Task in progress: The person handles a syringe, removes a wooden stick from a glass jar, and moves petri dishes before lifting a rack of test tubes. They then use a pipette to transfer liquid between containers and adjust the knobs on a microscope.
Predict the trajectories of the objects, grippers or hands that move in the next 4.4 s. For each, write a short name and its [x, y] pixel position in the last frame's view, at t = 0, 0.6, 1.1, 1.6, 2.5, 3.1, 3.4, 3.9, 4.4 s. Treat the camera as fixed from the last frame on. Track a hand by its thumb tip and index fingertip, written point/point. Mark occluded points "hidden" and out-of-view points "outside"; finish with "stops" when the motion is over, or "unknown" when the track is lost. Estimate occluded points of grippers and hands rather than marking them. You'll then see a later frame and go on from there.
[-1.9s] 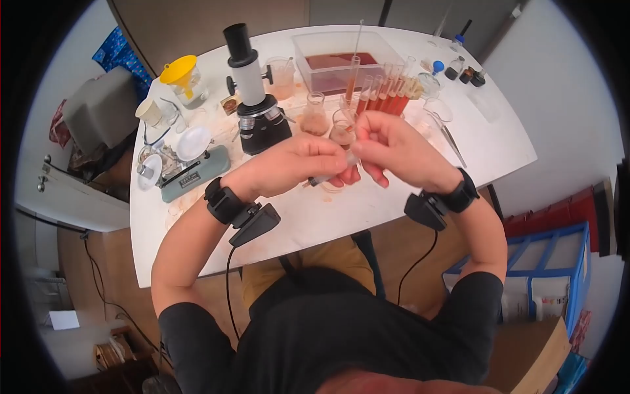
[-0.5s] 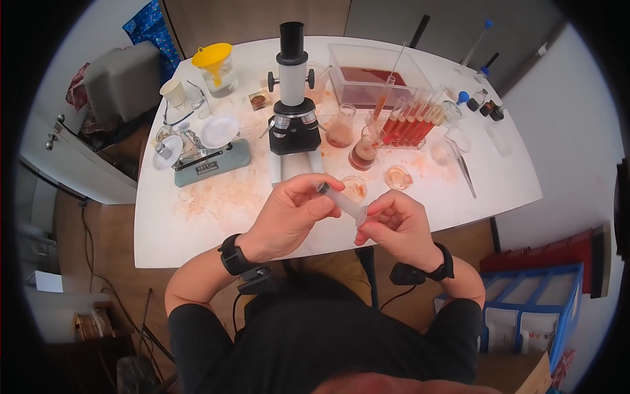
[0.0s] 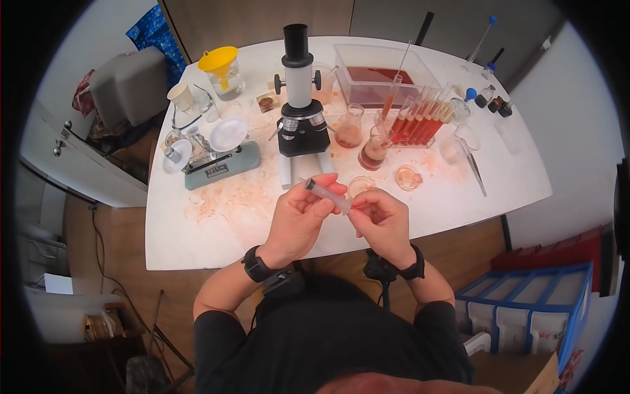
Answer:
clear plastic syringe: [329, 196] [330, 197] [315, 188] [301, 191] [302, 194] [318, 206] [319, 206] [337, 214] [336, 205]
left hand: [326, 203]/[331, 175] [325, 201]/[332, 175] [306, 183]/[324, 172] [287, 183]/[310, 175] [279, 176]/[307, 173] [302, 182]/[329, 183] [302, 182]/[332, 185] [311, 188]/[337, 195] [314, 193]/[340, 196]
right hand: [349, 212]/[349, 203] [342, 218]/[338, 219] [324, 214]/[313, 205] [318, 218]/[305, 200] [315, 235]/[313, 223] [314, 243]/[322, 216] [314, 242]/[323, 220] [354, 257]/[336, 210] [363, 241]/[345, 220]

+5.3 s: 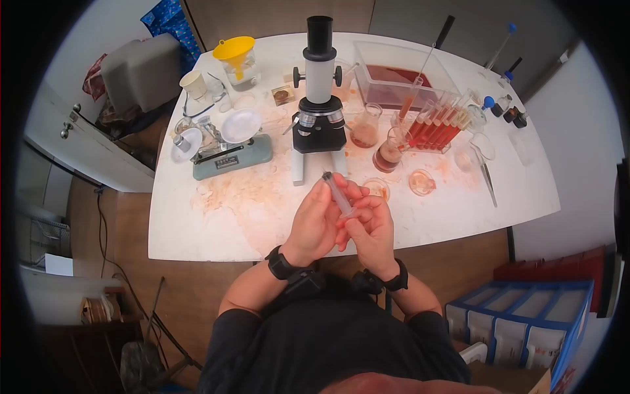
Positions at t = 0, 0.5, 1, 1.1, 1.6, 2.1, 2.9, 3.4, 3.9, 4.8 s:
clear plastic syringe: [340, 196] [315, 195] [309, 192] [314, 193] [519, 171] [490, 171] [487, 172] stops
left hand: [319, 181]/[339, 185] [300, 184]/[318, 185] [294, 177]/[311, 180] [300, 176]/[322, 173] [265, 196]/[284, 183] [256, 201]/[267, 194] [243, 200]/[250, 194] [238, 202]/[245, 198] [245, 201]/[251, 199] [251, 202]/[259, 198]
right hand: [347, 221]/[354, 204] [323, 222]/[332, 220] [312, 217]/[327, 217] [320, 220]/[332, 215] [522, 186]/[524, 188] [497, 183]/[497, 181] [497, 188]/[498, 185] [490, 183]/[489, 182] [488, 188]/[489, 188] [455, 172]/[454, 149]

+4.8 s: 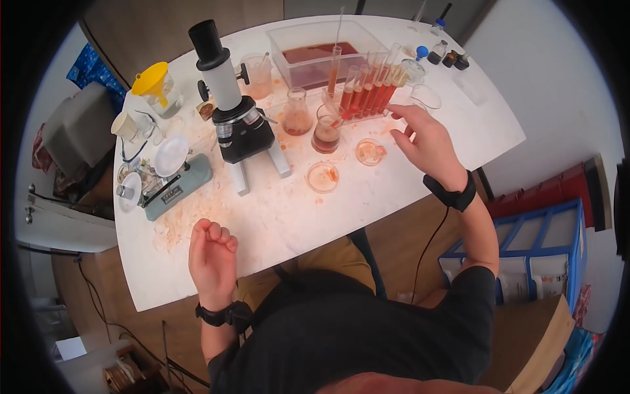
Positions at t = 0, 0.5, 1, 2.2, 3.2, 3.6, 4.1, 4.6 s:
stained glass microscope slide: [372, 152] [372, 152] hidden hidden [320, 178] [319, 176] [319, 176] [303, 187]
left hand: [199, 229]/[205, 223] [210, 229]/[215, 222] [234, 228]/[240, 221] [258, 231]/[264, 226] [328, 207]/[305, 202] [318, 196]/[305, 194] [306, 192]/[299, 183] [279, 211]/[276, 190]
right hand: [397, 132]/[390, 109] [396, 143]/[391, 135] [368, 158]/[365, 147] [324, 191]/[319, 181] [363, 187]/[355, 174] [369, 193]/[365, 181] [374, 189]/[368, 176] [356, 127]/[356, 101]

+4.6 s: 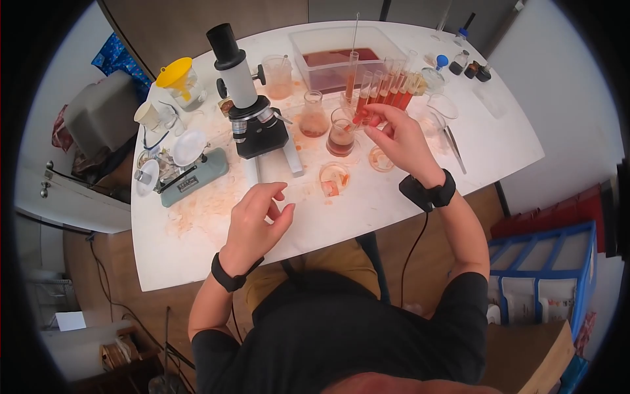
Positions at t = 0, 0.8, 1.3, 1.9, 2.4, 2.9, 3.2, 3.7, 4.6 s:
stained glass microscope slide: [313, 187] [298, 187] [296, 187] [289, 187] [276, 177] [270, 159] [271, 154] [277, 168] [289, 168]
glass dropper with red bulb: [352, 124] [351, 121] [352, 122] [363, 118] [383, 115] [385, 118] [391, 120] [384, 117] [356, 124]
left hand: [286, 208]/[284, 187] [276, 212]/[270, 195] [275, 212]/[269, 195] [272, 211]/[262, 195] [257, 203]/[247, 185] [247, 182]/[240, 164] [248, 175]/[241, 154] [254, 186]/[260, 176] [272, 187]/[292, 195]
right hand: [367, 132]/[370, 106] [352, 119]/[356, 105] [351, 123]/[354, 113] [367, 115]/[371, 105] [399, 109]/[401, 97] [404, 109]/[404, 101] [414, 109]/[411, 103] [404, 107]/[403, 101] [363, 131]/[364, 113]

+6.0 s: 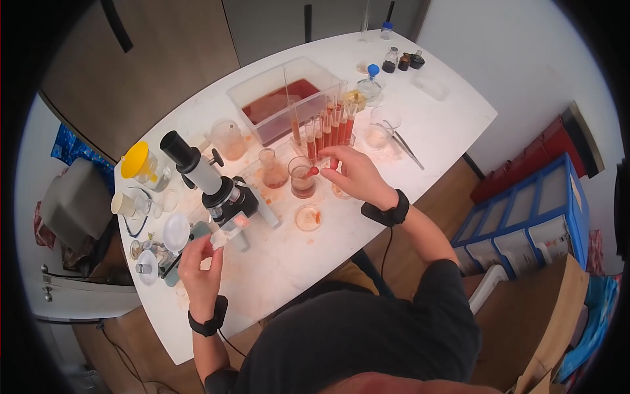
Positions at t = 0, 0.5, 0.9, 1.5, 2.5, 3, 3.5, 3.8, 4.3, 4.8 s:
stained glass microscope slide: [230, 228] [235, 221] [233, 218] [238, 212] stops
glass dropper with red bulb: [311, 172] [314, 175] [308, 172] [323, 160] [328, 158] [328, 158] [327, 158] [327, 158] [292, 176] [267, 189]
left hand: [219, 250]/[209, 236] [221, 239]/[214, 224] [222, 236]/[212, 222] [227, 229]/[218, 220] [227, 229]/[217, 217] [228, 229]/[218, 219] [228, 229]/[218, 220] [228, 229]/[217, 220] [220, 251]/[209, 238] [207, 282]/[199, 271]
right hand: [324, 173]/[323, 153] [314, 183]/[309, 165] [311, 176]/[309, 162] [334, 157]/[334, 146] [340, 156]/[339, 144] [340, 156]/[339, 144] [340, 156]/[339, 144] [340, 156]/[339, 144] [317, 165]/[313, 153] [284, 181]/[280, 171]

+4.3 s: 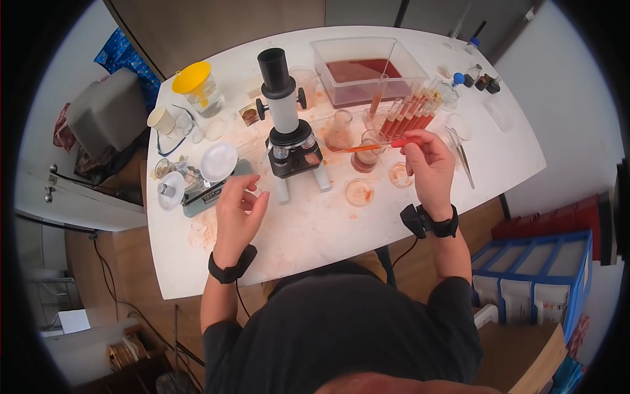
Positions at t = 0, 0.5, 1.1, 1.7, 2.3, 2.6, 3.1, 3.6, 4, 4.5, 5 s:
glass dropper with red bulb: [376, 146] [346, 149] [346, 149] [324, 157] [337, 153] [345, 152] [338, 153] [320, 158] [327, 156] [407, 142] [380, 143]
left hand: [265, 195]/[259, 178] [237, 224]/[233, 210] [235, 227]/[230, 215] stops
right hand: [405, 146]/[404, 132] [367, 147]/[367, 137] [367, 150]/[365, 137] [342, 158]/[341, 145] [359, 153]/[358, 142] [365, 154]/[364, 142] [359, 155]/[358, 144] [341, 158]/[338, 148] [350, 157]/[349, 145] [426, 147]/[429, 136] [386, 146]/[391, 132]

